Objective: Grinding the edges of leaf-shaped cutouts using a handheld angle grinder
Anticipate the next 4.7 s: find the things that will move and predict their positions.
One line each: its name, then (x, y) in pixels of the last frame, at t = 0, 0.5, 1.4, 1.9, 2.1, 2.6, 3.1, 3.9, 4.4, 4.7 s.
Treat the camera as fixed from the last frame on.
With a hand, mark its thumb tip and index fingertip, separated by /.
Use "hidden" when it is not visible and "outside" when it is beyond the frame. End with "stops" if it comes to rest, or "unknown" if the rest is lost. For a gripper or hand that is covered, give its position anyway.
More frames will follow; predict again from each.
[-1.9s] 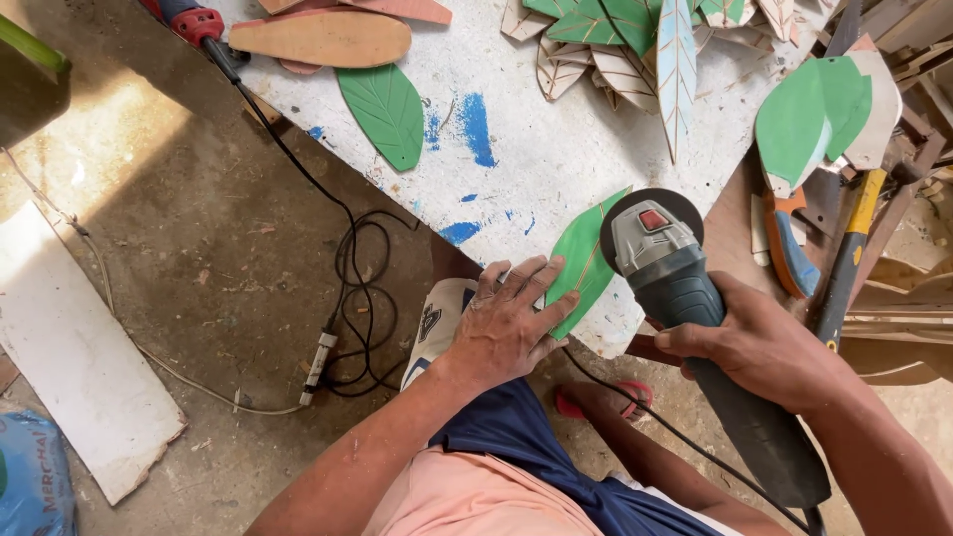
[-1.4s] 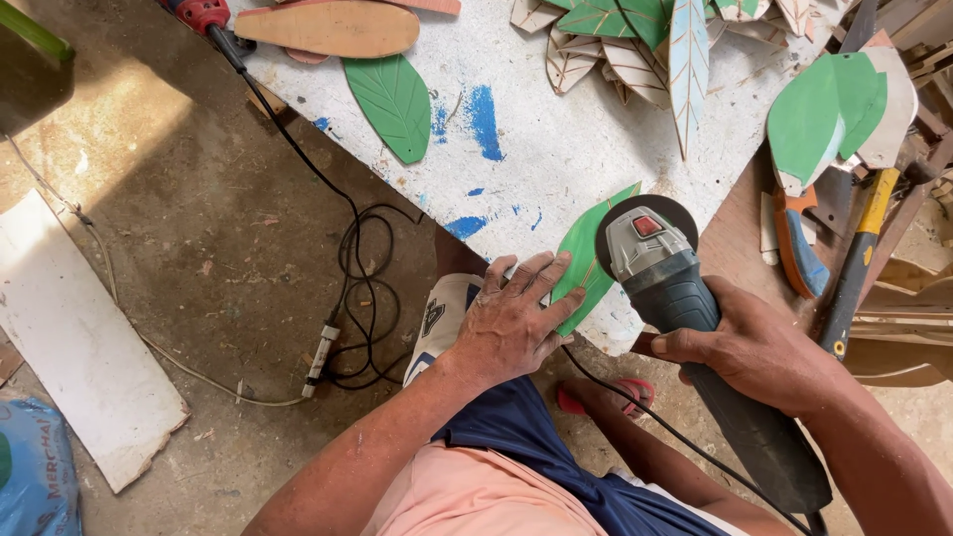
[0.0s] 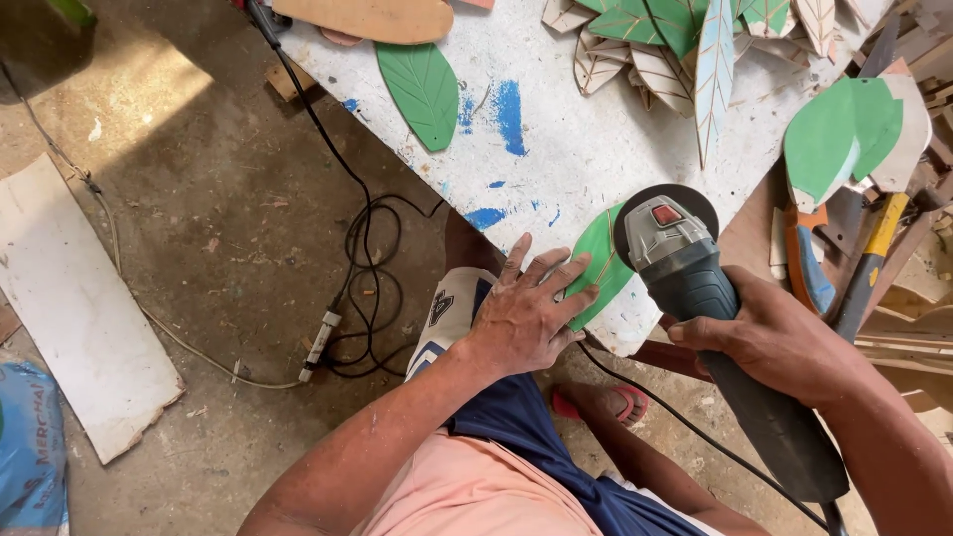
gray and teal angle grinder: (715, 331) (712, 331) (714, 358) (709, 361) (707, 350) (694, 298) (721, 358) (689, 370) (703, 318) (822, 363)
green wooden leaf cutout with carved veins: (602, 262) (602, 262) (602, 262) (602, 262) (602, 262) (602, 262) (602, 262) (611, 245) (611, 266) (618, 232)
left hand: (571, 333)/(594, 292) (572, 333)/(595, 291) (591, 326)/(594, 293) (590, 324)/(593, 295) (586, 317)/(590, 297) (586, 323)/(590, 297) (592, 330)/(588, 298) (588, 313)/(580, 313) (593, 317)/(583, 313) (640, 337)/(630, 314)
right hand: (674, 331)/(680, 307) (673, 330)/(682, 316) (675, 360)/(687, 339) (668, 362)/(688, 349) (662, 352)/(679, 332) (652, 301)/(673, 286) (680, 362)/(686, 334) (654, 377)/(667, 360) (661, 326)/(673, 294) (770, 357)/(778, 336)

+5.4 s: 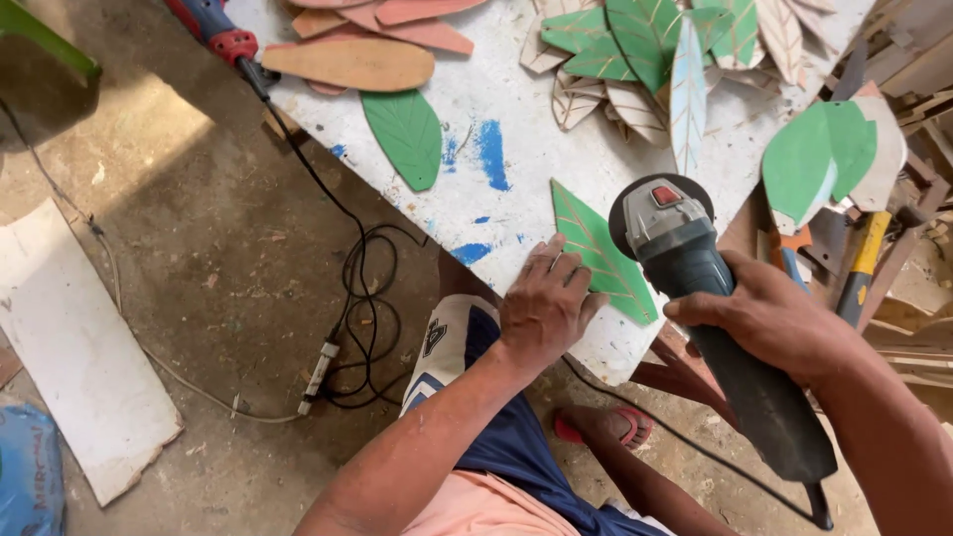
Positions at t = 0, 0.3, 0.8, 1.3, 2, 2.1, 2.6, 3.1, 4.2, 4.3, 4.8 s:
gray and teal angle grinder: (710, 313) (689, 299) (684, 298) (683, 275) (719, 339) (715, 339) (700, 319) (738, 351) (718, 328) (727, 331) (755, 398)
left hand: (608, 294)/(586, 276) (607, 294)/(583, 276) (606, 293)/(585, 275) (600, 282)/(581, 271) (580, 234)/(573, 194) (581, 234)/(573, 193) (579, 236)/(574, 196) (580, 235)/(587, 204) (584, 239)/(589, 209) (584, 239)/(589, 209) (595, 250)/(593, 209)
right hand: (673, 306)/(685, 295) (645, 296)/(664, 290) (640, 294)/(660, 287) (645, 267)/(662, 260) (673, 337)/(686, 323) (675, 338)/(684, 324) (659, 310)/(678, 303) (691, 342)/(706, 332) (676, 313)/(697, 313) (687, 317)/(710, 313) (713, 391)/(722, 379)

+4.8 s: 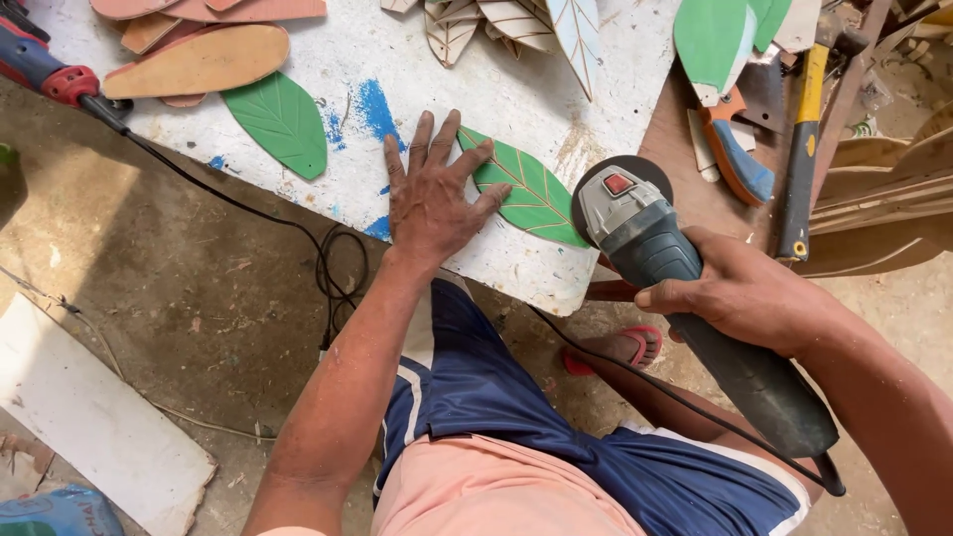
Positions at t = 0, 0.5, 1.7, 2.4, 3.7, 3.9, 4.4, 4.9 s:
gray and teal angle grinder: (685, 295) (672, 286) (720, 343) (740, 348) (741, 355) (749, 336) (725, 354) (689, 361)
green wooden leaf cutout with carved veins: (524, 189) (524, 189) (538, 201) (568, 210) (580, 231) (565, 267) (552, 194) (541, 282)
left hand: (508, 190)/(495, 148) (508, 190)/(493, 148) (560, 212)/(539, 181) (597, 210)/(585, 199) (641, 208)/(629, 188) (626, 249)/(630, 242) (602, 166)/(621, 175) (621, 188)/(623, 213)
right hand: (641, 300)/(653, 284) (626, 285)/(640, 270) (710, 352)/(681, 311) (745, 360)/(691, 330) (746, 377)/(693, 325) (752, 358)/(709, 318) (721, 402)/(677, 355) (676, 400)/(648, 352)

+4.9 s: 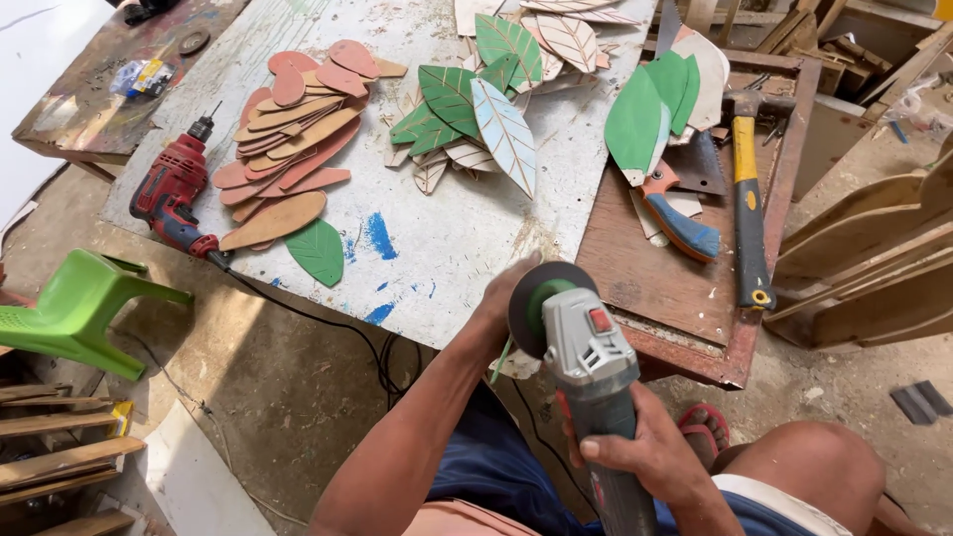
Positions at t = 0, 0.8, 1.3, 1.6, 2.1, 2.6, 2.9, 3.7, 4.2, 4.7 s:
gray and teal angle grinder: (602, 405) (629, 392) (606, 391) (631, 381) (595, 411) (618, 389) (688, 369) (718, 378) (655, 374) (643, 367)
green wooden leaf cutout with carved veins: (505, 350) (492, 246) (512, 281) (504, 346) (515, 274) (483, 378) (474, 260) (472, 102) stops
green wooden leaf cutout with pale stem end: (633, 124) (633, 124) (633, 124) (633, 124) (633, 124) (633, 124) (633, 124) (626, 124) (578, 174) (578, 230)
left hand: (540, 261)/(550, 280) (474, 221)/(470, 202) (502, 253)/(507, 222) (505, 321)/(525, 286) (525, 257)/(535, 275) (518, 326)/(538, 326) (454, 209)/(472, 200) (621, 138)/(597, 137) (554, 168)/(554, 152) (557, 222)/(562, 201)
right hand: (580, 440)/(572, 401) (609, 427)/(593, 391) (589, 426)/(573, 385) (619, 405)/(603, 368) (577, 457)/(565, 421) (601, 420)/(591, 379) (673, 385)/(658, 359) (703, 389)/(687, 352) (634, 397)/(622, 363) (625, 386)/(612, 360)

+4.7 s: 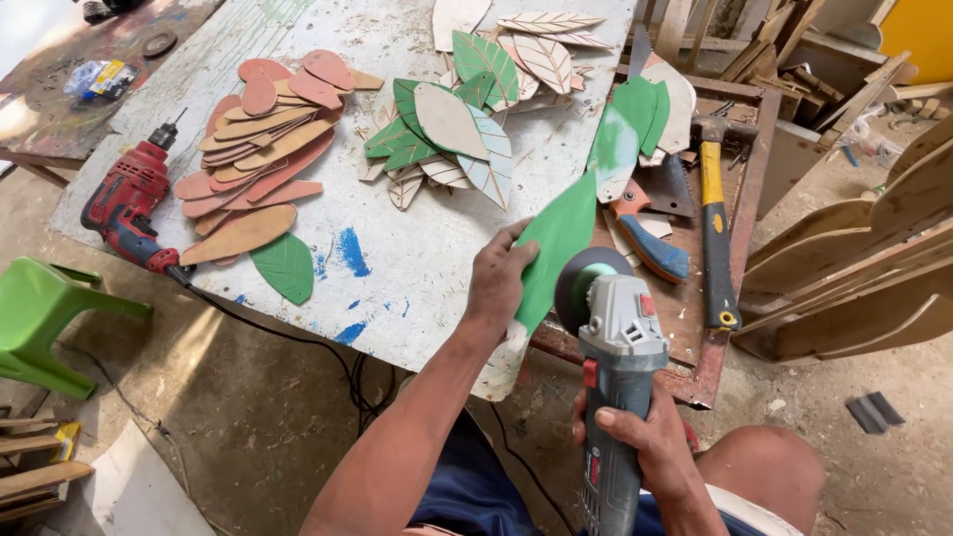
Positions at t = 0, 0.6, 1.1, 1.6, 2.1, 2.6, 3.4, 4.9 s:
gray and teal angle grinder: (618, 393) (651, 386) (592, 401) (646, 383) (650, 383) (575, 404) (619, 390) (634, 390)
green wooden leaf cutout with pale stem end: (554, 253) (497, 318) (529, 249) (502, 380) (476, 268) (489, 240) (477, 366) (453, 294)
left hand: (533, 246)/(538, 223) (481, 298)/(488, 289) (513, 236)/(529, 233) (507, 350)/(531, 341) (464, 263)/(493, 255) (478, 236)/(489, 225) (472, 360)/(496, 349) (435, 264)/(451, 269)
right hand: (601, 414)/(587, 385) (639, 398)/(631, 362) (578, 448)/(559, 415) (634, 408)/(615, 371) (633, 407)/(621, 372) (560, 441)/(546, 397) (606, 413)/(591, 379) (620, 404)/(604, 373)

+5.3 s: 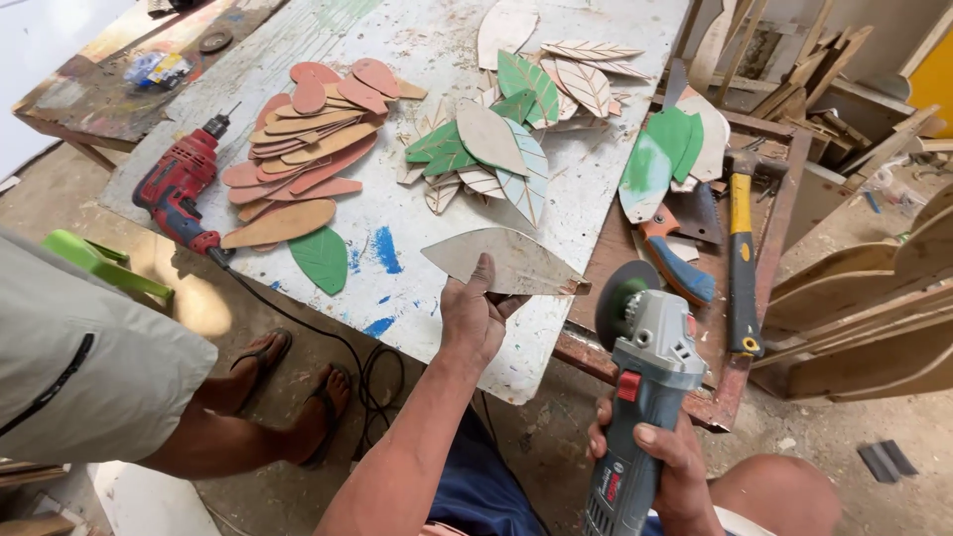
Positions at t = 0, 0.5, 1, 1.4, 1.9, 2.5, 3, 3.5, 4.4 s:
gray and teal angle grinder: (640, 402) (645, 402) (651, 399) (660, 397) (633, 393) (574, 401) (541, 401) (541, 406) (539, 387)
green wooden leaf cutout with pale stem end: (503, 262) (509, 260) (483, 265) (452, 266) (481, 305) (486, 286) stops
left hand: (487, 255)/(482, 256) (491, 258)/(492, 261) (484, 259)/(475, 245) (492, 281)/(458, 236) (486, 291)/(451, 270) (465, 305)/(459, 276) (466, 315)/(456, 289) (466, 314)/(452, 279) (466, 315)/(446, 266)
right hand: (640, 427)/(613, 382) (639, 431)/(612, 395) (648, 435)/(622, 386) (657, 421)/(634, 375) (629, 423)/(621, 377) (552, 421)/(568, 404) (523, 433)/(538, 404) (527, 436)/(531, 397) (517, 405)/(532, 390)

